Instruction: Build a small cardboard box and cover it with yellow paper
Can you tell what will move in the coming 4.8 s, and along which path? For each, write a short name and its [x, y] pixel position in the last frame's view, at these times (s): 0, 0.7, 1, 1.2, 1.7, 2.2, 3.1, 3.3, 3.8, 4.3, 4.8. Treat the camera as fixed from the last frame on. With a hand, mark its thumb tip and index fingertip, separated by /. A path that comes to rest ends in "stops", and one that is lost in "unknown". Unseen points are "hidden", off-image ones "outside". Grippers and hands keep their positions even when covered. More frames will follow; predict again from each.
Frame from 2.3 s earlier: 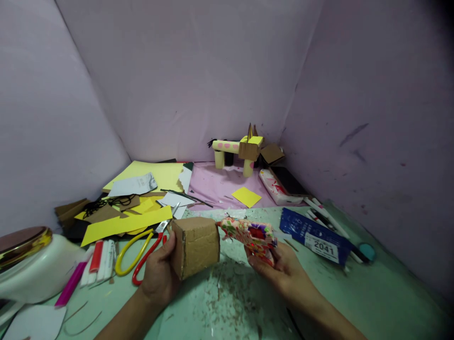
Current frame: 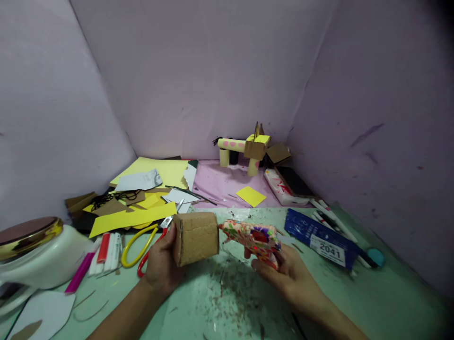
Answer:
small cardboard box: [196, 238] [194, 235] [192, 231] [191, 230] [193, 229] [197, 230] [199, 231] [200, 231] [197, 227] [200, 230] [201, 231]
floral hot glue gun: [257, 239] [253, 241] [251, 246] [251, 247] [249, 251] [246, 254] [243, 258] [243, 259] [252, 251] [246, 254] [241, 259]
right hand: [252, 260]/[252, 262] [250, 263]/[251, 267] [248, 269]/[252, 274] [247, 270]/[252, 277] [247, 273]/[248, 276] [245, 281]/[249, 280] [241, 283]/[250, 287] [240, 287]/[247, 290] [246, 273]/[248, 273] [242, 280]/[243, 279] [237, 289]/[237, 284]

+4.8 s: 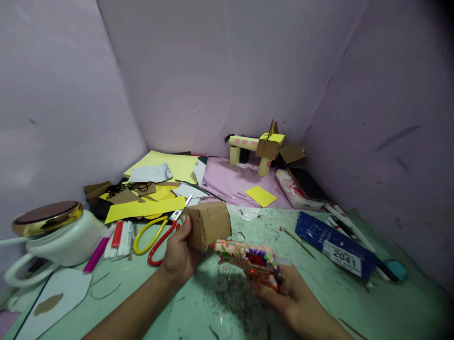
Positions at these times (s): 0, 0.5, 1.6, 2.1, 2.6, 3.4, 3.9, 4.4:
small cardboard box: [209, 226] [210, 228] [232, 250] [232, 263] stops
floral hot glue gun: [252, 257] [282, 219] [245, 210] stops
yellow paper square: [260, 195] [260, 195] [260, 195] [260, 195] [258, 182] [233, 234] [234, 243] [233, 242]
left hand: [191, 215]/[202, 205] [195, 219]/[214, 217] [210, 243]/[209, 232] [210, 190]/[213, 188] [237, 180]/[234, 172] [217, 227]/[207, 241] [218, 235]/[206, 249] [217, 234]/[206, 246]
right hand: [246, 286]/[246, 281] [270, 238]/[263, 235] [252, 275]/[250, 224] [273, 196]/[275, 193] [258, 185]/[258, 180] [240, 219]/[259, 232] [242, 229]/[256, 244] [241, 230]/[256, 245]

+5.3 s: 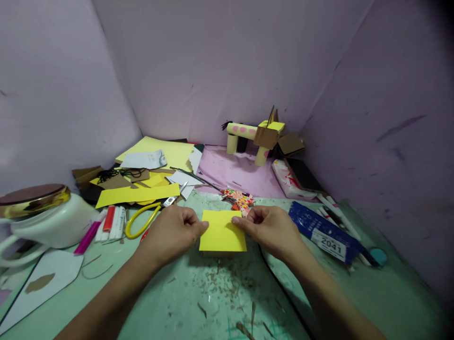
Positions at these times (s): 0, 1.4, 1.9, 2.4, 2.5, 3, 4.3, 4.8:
small cardboard box: [223, 253] [217, 247] [225, 245] [211, 234] [218, 234] [231, 229] [228, 228] [231, 232]
yellow paper square: [223, 230] [209, 238] [221, 225] [222, 232] [227, 237] [235, 246] [230, 239] [233, 230]
left hand: [207, 223]/[192, 236] [214, 264]/[218, 222] [209, 259]/[220, 217] [226, 248]/[221, 206] [225, 251]/[221, 204] [231, 259]/[213, 200] [215, 216]/[212, 204] [224, 228]/[225, 206]
right hand: [233, 218]/[250, 230] [199, 278]/[198, 216] [285, 243]/[287, 193] [254, 234]/[242, 204] [252, 235]/[242, 206] [254, 243]/[244, 201] [253, 222]/[243, 208] [254, 214]/[238, 207]

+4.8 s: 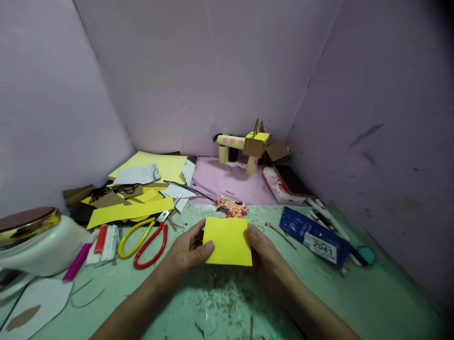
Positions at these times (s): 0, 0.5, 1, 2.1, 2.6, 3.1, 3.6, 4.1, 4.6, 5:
small cardboard box: [227, 243] [221, 243] [223, 241] [229, 245] [230, 248] [226, 246] [231, 243] [230, 246] [250, 233] [234, 245]
yellow paper square: [227, 242] [221, 229] [222, 249] [230, 266] [231, 259] [226, 245] [231, 254] [245, 253] [273, 238] [238, 264]
left hand: [216, 240]/[218, 217] [210, 226]/[219, 221] [223, 245]/[208, 218] [214, 245]/[218, 219] [217, 241]/[221, 222] [220, 242]/[220, 225] [224, 261]/[210, 217] [217, 256]/[210, 215] [201, 229]/[206, 226] [216, 260]/[213, 220]
right hand: [245, 224]/[231, 217] [245, 224]/[234, 220] [230, 253]/[233, 220] [248, 244]/[233, 224] [243, 232]/[226, 227] [231, 245]/[222, 230] [237, 246]/[228, 225] [245, 243]/[231, 230] [259, 218]/[240, 224] [238, 253]/[229, 223]

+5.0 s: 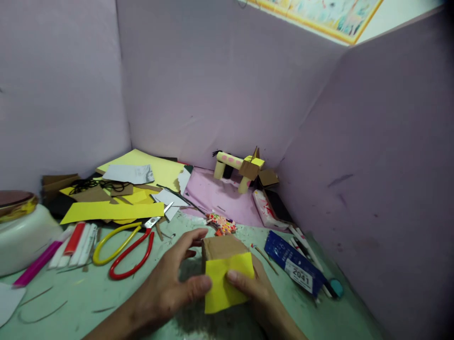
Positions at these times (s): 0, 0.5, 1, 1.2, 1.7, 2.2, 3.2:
small cardboard box: [226, 263] [212, 248] [218, 264] [219, 265] [218, 255] [237, 246] [244, 238]
yellow paper square: [228, 282] [209, 253] [217, 286] [218, 289] [223, 266] [245, 251] [254, 255]
red and yellow scissors: [135, 243] [135, 243] [135, 243] [135, 243] [135, 243] [144, 231] [170, 258]
left hand: [212, 275]/[209, 233] [211, 261]/[201, 227] [222, 287]/[210, 239] [222, 290]/[212, 241] [219, 267]/[208, 238] [136, 254]/[139, 246] [181, 249]/[182, 240]
right hand: [231, 271]/[221, 238] [230, 282]/[229, 231] [222, 297]/[228, 232] [224, 294]/[227, 234] [231, 275]/[233, 231] [245, 247]/[241, 227] [260, 256]/[252, 220]

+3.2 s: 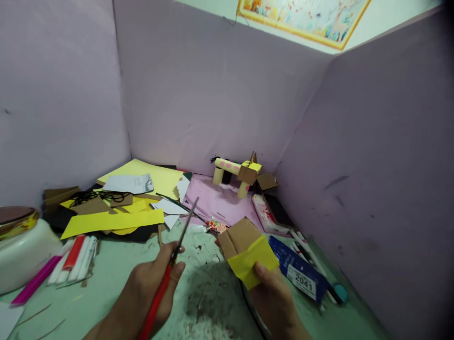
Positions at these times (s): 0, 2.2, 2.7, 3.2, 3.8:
small cardboard box: [243, 246] [240, 248] [233, 252] [232, 254] [216, 288]
yellow paper square: [254, 263] [252, 263] [241, 267] [239, 267] [219, 288]
red and yellow scissors: [169, 269] hidden hidden [191, 294] [135, 249]
right hand: [259, 264]/[251, 227] [249, 265]/[254, 230] [241, 275]/[248, 236] [240, 273]/[244, 234] [219, 272]/[214, 257]

